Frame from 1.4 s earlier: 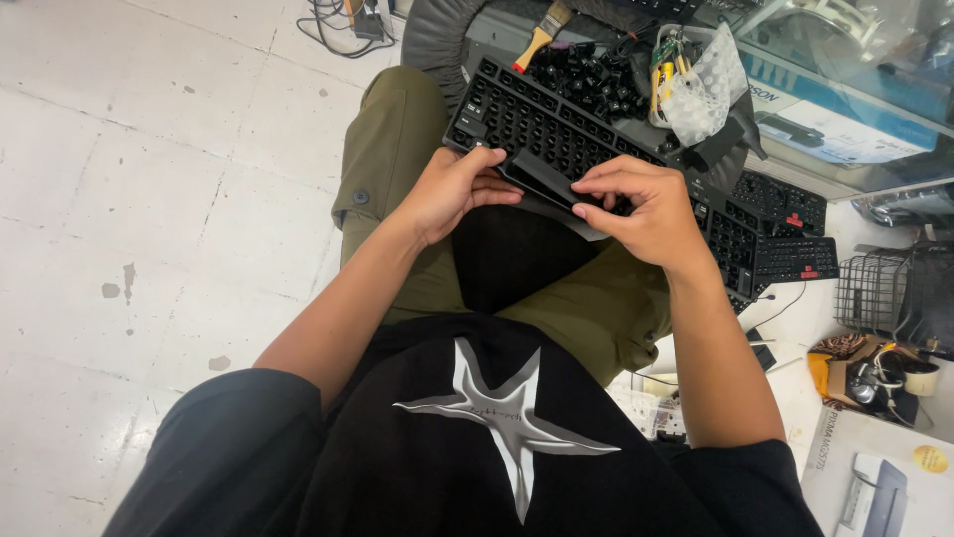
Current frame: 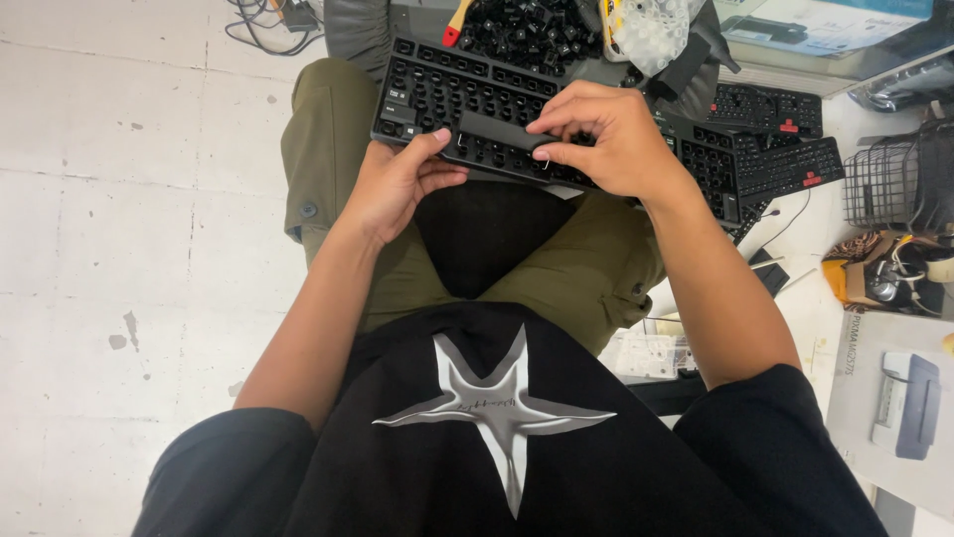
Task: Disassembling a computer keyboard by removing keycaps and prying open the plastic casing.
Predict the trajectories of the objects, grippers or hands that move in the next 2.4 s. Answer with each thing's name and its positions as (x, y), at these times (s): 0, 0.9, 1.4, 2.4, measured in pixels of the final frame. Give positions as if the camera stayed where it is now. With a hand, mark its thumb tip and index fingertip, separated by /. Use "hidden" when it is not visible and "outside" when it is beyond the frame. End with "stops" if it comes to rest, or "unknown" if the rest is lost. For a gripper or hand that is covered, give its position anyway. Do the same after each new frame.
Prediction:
black keyboard with keycaps removed: (558, 133) (555, 131) (553, 133) (544, 118)
right hand: (533, 153)/(530, 130) (532, 156)/(525, 132) (526, 156)/(518, 136) (523, 165)/(509, 135)

